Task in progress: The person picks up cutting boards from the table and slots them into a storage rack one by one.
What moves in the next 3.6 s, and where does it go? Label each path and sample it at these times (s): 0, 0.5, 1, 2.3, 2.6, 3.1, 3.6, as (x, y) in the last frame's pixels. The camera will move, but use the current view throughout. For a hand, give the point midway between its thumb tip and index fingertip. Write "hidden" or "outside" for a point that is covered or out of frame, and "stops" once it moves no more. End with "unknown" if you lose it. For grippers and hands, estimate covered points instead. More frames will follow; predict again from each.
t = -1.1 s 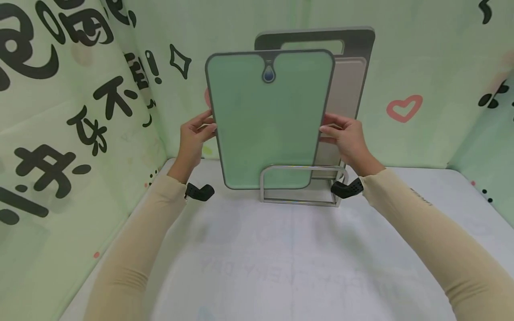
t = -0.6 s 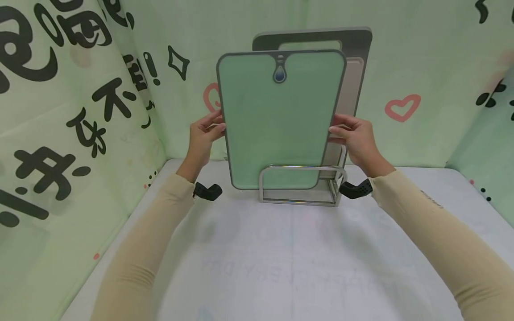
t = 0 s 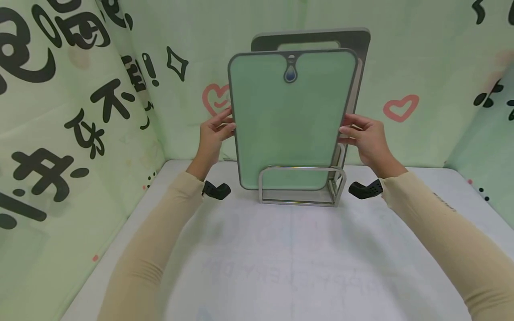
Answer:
green cutting board with gray rim: (289, 121) (297, 121) (304, 120) stops
left hand: (242, 117) (249, 116) (255, 117) (259, 115) stops
right hand: (344, 121) (351, 120) (358, 119) stops

